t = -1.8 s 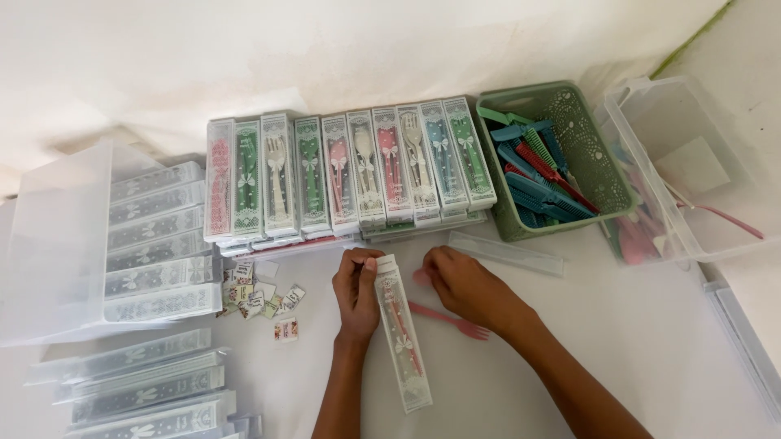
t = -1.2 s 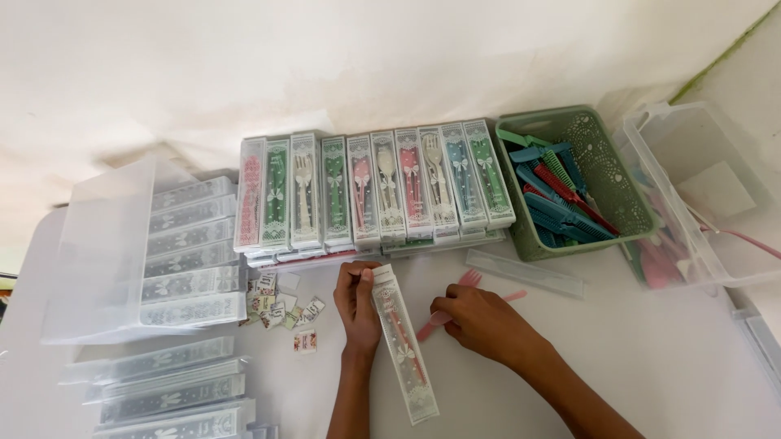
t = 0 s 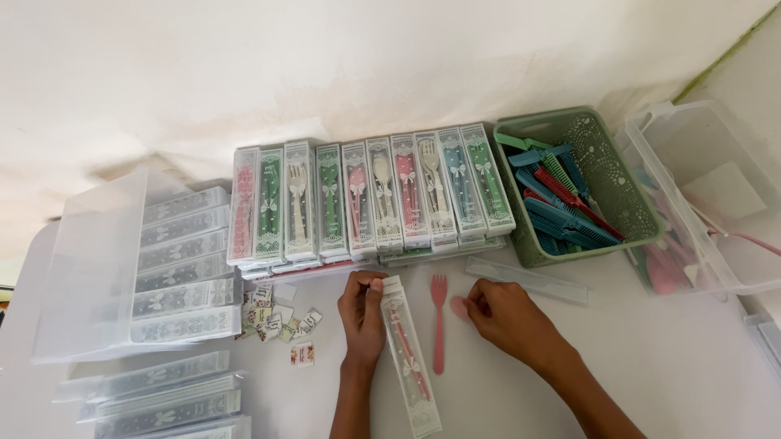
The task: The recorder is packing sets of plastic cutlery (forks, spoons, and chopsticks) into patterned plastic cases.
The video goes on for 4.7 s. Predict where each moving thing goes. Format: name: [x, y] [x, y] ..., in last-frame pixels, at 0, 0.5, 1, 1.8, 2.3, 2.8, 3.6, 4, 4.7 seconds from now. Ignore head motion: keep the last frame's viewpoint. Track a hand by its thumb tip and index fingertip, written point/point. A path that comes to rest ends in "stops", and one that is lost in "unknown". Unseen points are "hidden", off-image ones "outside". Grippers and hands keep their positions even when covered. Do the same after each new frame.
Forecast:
patterned plastic case with pink chopsticks: [410, 356] [412, 355] [414, 354] [416, 357] [416, 359] [420, 358] [425, 364] stops
pink plastic fork: [439, 322] [439, 322] [432, 324] [468, 332] [467, 335] [465, 343] [443, 261] [438, 268] [436, 280]
pink plastic spoon: [466, 313] [465, 331] [467, 337] [467, 328] [469, 331] [472, 336] [438, 251] [435, 260] [428, 276]
left hand: [376, 280]/[384, 284] [382, 279]/[387, 286] [384, 278]/[386, 285] [387, 278]/[390, 287] [391, 280]/[392, 290] [397, 281]/[398, 290] [401, 289]/[404, 294] [408, 294]/[411, 299] [415, 297]/[414, 302]
right hand: [464, 303]/[477, 308] [461, 293]/[470, 289] [433, 283]/[433, 278] [464, 287]/[461, 283] [467, 296]/[466, 275] [457, 303]/[463, 296] [454, 236]/[453, 215] [453, 251]/[456, 230] [437, 250]/[435, 243]

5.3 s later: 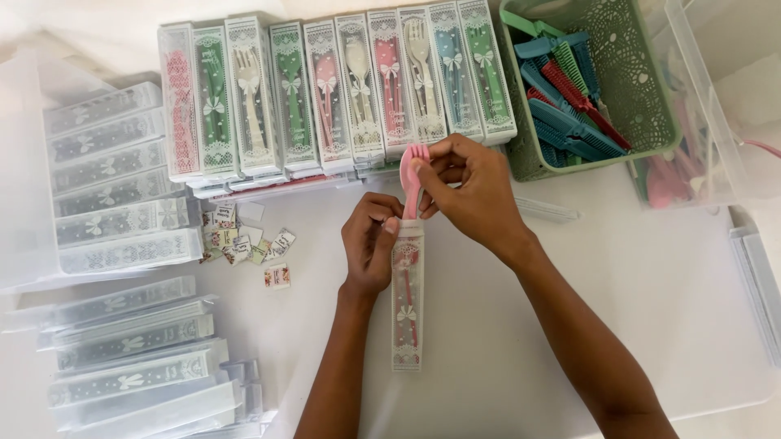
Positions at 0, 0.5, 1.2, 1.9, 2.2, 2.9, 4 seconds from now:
patterned plastic case with pink chopsticks: [408, 296] [409, 292] [408, 290] [408, 288] [407, 282] [420, 271] [415, 265]
pink plastic fork: [415, 201] [408, 243] hidden hidden hidden hidden hidden
pink plastic spoon: [409, 199] [406, 241] hidden hidden hidden hidden hidden
left hand: [393, 218]/[392, 225] [395, 217]/[394, 222] [387, 213]/[388, 216] [384, 211]/[384, 216] [374, 208]/[377, 213] [384, 210]/[387, 196] [406, 208]/[397, 190]
right hand: [416, 164]/[418, 163] [407, 206]/[411, 207] [398, 215]/[392, 203] [413, 202]/[410, 194] [411, 230]/[413, 212] [421, 224]/[419, 205] [423, 217]/[426, 183]

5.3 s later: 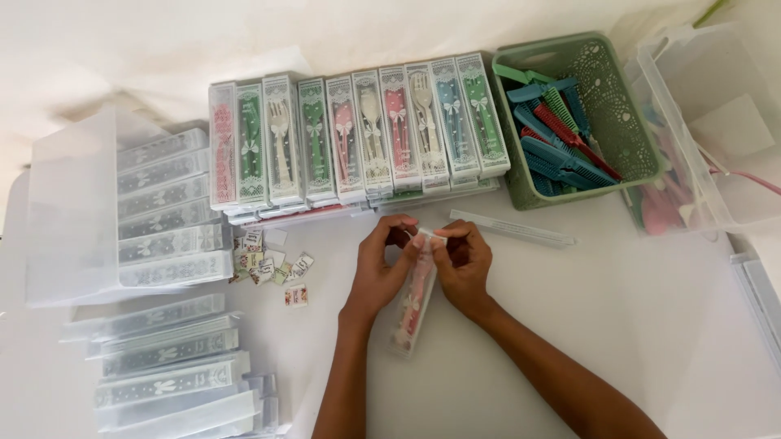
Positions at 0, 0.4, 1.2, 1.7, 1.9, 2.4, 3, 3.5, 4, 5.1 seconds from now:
patterned plastic case with pink chopsticks: [415, 294] [432, 264] [301, 125] [296, 118] [297, 119] [306, 127] stops
empty patterned plastic case: hidden hidden hidden hidden hidden hidden hidden [138, 155] [106, 35] [427, 292]
left hand: [421, 242]/[414, 224] [446, 297]/[442, 247] [320, 131]/[297, 112] [321, 125]/[288, 99] [321, 121]/[290, 98] [239, 110]/[230, 99] [190, 240]/[193, 221] [127, 161]/[127, 156] [73, 84]/[86, 82] [405, 228]/[405, 224]
right hand: [436, 241]/[441, 235] [460, 226]/[470, 229] [424, 233]/[422, 240] [421, 233]/[421, 239] [420, 232]/[420, 239] [421, 231]/[419, 237] [419, 231]/[419, 236] [417, 231]/[417, 237] [415, 233]/[416, 238] [444, 222]/[437, 226]

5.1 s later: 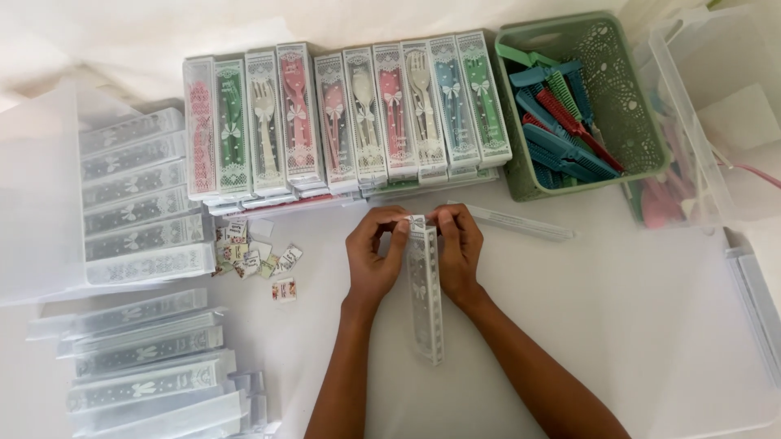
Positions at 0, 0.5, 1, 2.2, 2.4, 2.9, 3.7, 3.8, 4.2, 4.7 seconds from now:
empty patterned plastic case: [425, 290] [420, 287] [423, 283] [421, 304] [420, 303] [412, 306] [411, 315] [412, 309] [420, 301] [442, 303]
left hand: [403, 224]/[403, 220] [410, 219]/[407, 217] [407, 217]/[406, 212] [401, 221]/[408, 221] [398, 219]/[407, 223] [392, 216]/[410, 231] [391, 221]/[394, 221] [397, 221]/[397, 220] [413, 232]/[397, 228] [418, 238]/[404, 235]
right hand: [444, 217]/[436, 221] [433, 223]/[442, 214] [431, 219]/[427, 214] [416, 235]/[418, 227] [416, 236]/[419, 227] [413, 236]/[418, 231] [422, 225]/[422, 227] [426, 222]/[427, 224] [414, 234]/[422, 226] [423, 235]/[428, 224]

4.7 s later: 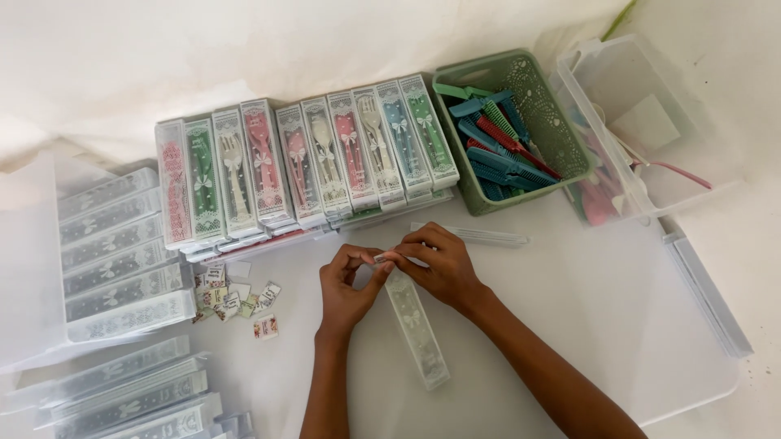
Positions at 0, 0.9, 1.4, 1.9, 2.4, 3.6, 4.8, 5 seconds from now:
empty patterned plastic case: [415, 323] [411, 303] [407, 307] [405, 311] stops
cream plastic spoon: hidden hidden hidden hidden hidden [623, 83] [671, 31] [620, 83]
left hand: [387, 264]/[373, 262] [374, 252]/[375, 239] [373, 251]/[374, 239] [374, 251]/[376, 242] [376, 250]/[376, 242] stops
right hand: [390, 260]/[392, 249] [626, 98]/[633, 97] [610, 131]/[620, 119] [610, 137]/[620, 127] [612, 131]/[624, 108] [630, 80]/[627, 77] [633, 41]/[644, 38] [603, 113]/[630, 120]

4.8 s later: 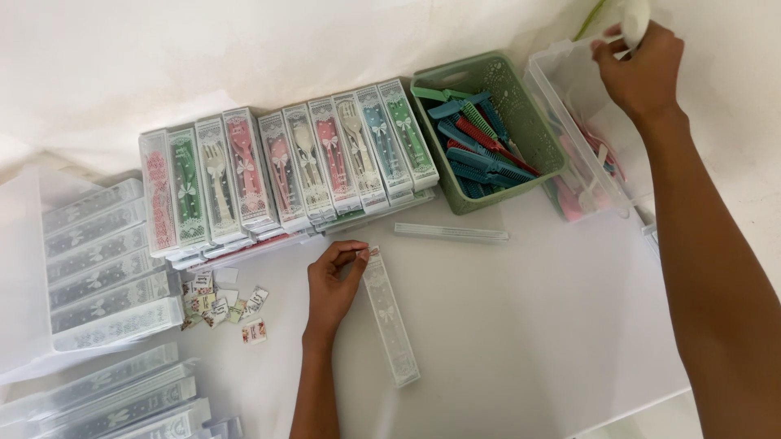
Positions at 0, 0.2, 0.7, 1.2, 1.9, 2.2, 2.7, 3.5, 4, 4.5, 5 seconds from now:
empty patterned plastic case: [389, 317] [390, 318] [390, 318] [390, 316] [387, 316] [384, 314] [333, 323] [338, 323] [341, 324] [342, 325] [331, 322]
cream plastic spoon: [633, 34] [592, 85] [598, 130] [606, 104] [607, 109] [645, 39] [401, 272] [376, 261] [372, 267] stops
cream plastic fork: hidden hidden hidden hidden hidden hidden [388, 265] [370, 256] [371, 242] [363, 248] [363, 248]
cream plastic chopstick: hidden hidden hidden hidden hidden [632, 105] [383, 251] [371, 280] [371, 280] [383, 274] [398, 263]
left hand: [365, 254]/[365, 246] [367, 254]/[366, 246] [367, 255]/[367, 246] [368, 254]/[367, 245] [366, 254]/[366, 246] [361, 252]/[360, 244] [308, 251]/[307, 245] [317, 250]/[317, 245] [324, 252]/[324, 245] [326, 253]/[326, 246] [306, 252]/[306, 245]
right hand: [600, 45]/[610, 41] [578, 114]/[603, 120] [604, 162]/[613, 161] [595, 128]/[609, 128] [595, 144]/[613, 125] [612, 68]/[643, 80] [410, 276]/[411, 266] [384, 269]/[385, 259] [384, 253]/[385, 246] [408, 272]/[424, 259] [386, 285]/[383, 283]

